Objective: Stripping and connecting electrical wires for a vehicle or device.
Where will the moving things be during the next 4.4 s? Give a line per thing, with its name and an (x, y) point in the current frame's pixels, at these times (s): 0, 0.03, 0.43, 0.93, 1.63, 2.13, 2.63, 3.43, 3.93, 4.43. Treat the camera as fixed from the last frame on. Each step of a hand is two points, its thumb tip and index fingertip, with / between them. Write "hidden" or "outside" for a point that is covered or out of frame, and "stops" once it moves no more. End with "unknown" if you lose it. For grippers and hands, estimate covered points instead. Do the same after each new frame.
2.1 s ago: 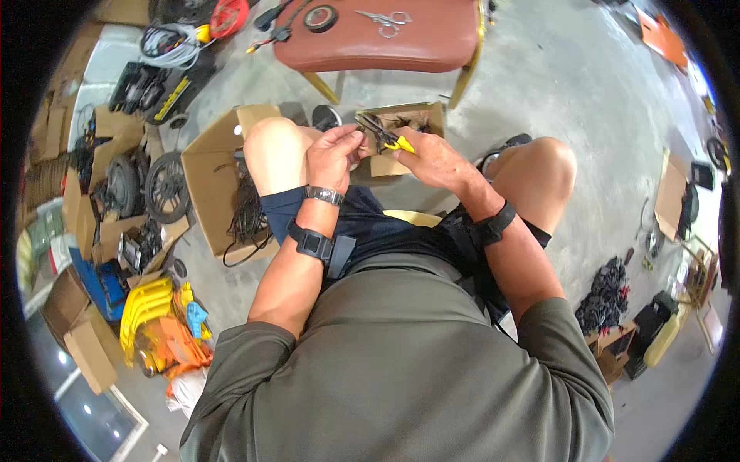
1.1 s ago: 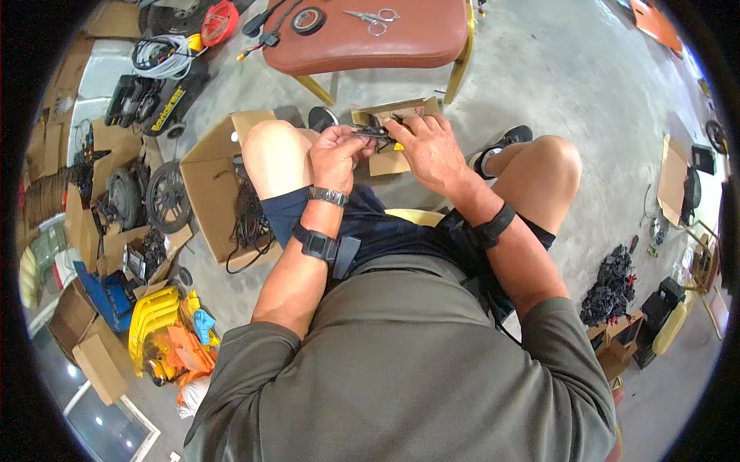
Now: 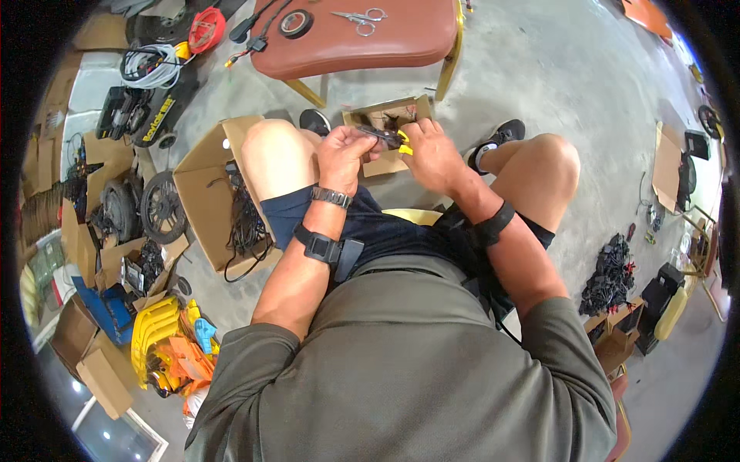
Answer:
left hand: (369, 137)/(364, 135) (372, 137)/(367, 135) (367, 142)/(369, 139) (372, 139)/(376, 141) (369, 142)/(373, 145) (367, 141)/(371, 143) (362, 142)/(369, 143) (356, 140)/(361, 147) (359, 143)/(363, 145) (357, 143)/(357, 150)
right hand: (406, 155)/(407, 131) (407, 156)/(410, 132) (399, 158)/(406, 142) (399, 154)/(409, 142) (399, 153)/(397, 141) (393, 155)/(388, 130) (390, 155)/(380, 120) (390, 156)/(380, 122) (395, 159)/(379, 124) (393, 166)/(379, 132)

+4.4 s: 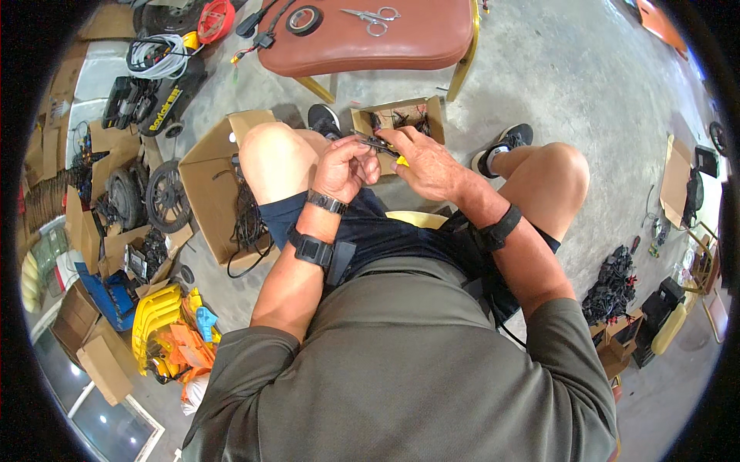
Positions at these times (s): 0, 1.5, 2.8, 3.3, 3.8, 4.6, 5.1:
left hand: (362, 145)/(362, 152) (381, 146)/(379, 144) (378, 143)/(382, 146) stops
right hand: (398, 169)/(385, 134) (408, 159)/(415, 144) (411, 155)/(416, 149) (400, 164)/(411, 155) (407, 153)/(409, 133) (411, 154)/(416, 140) (413, 152)/(416, 145)

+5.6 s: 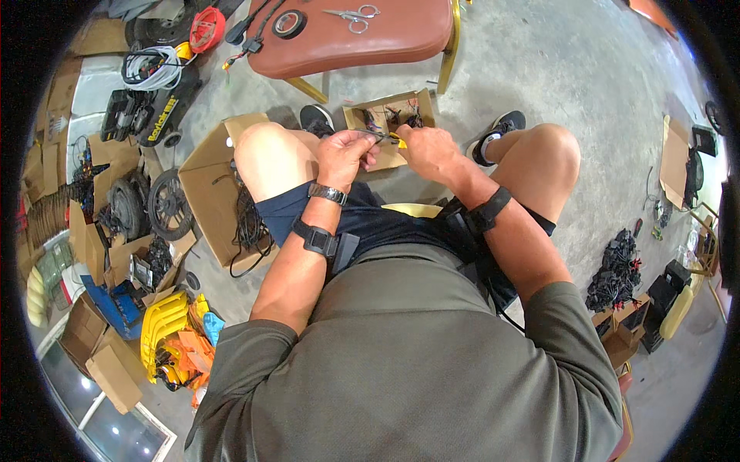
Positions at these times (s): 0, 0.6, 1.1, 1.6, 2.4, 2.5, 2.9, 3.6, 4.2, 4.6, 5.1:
right hand: (410, 146)/(410, 140) (409, 140)/(404, 129) (407, 139)/(405, 131) (409, 143)/(408, 135) (403, 150)/(408, 139) (401, 149)/(408, 137) (399, 146)/(398, 133) (397, 146)/(394, 130) (404, 144)/(404, 133) stops

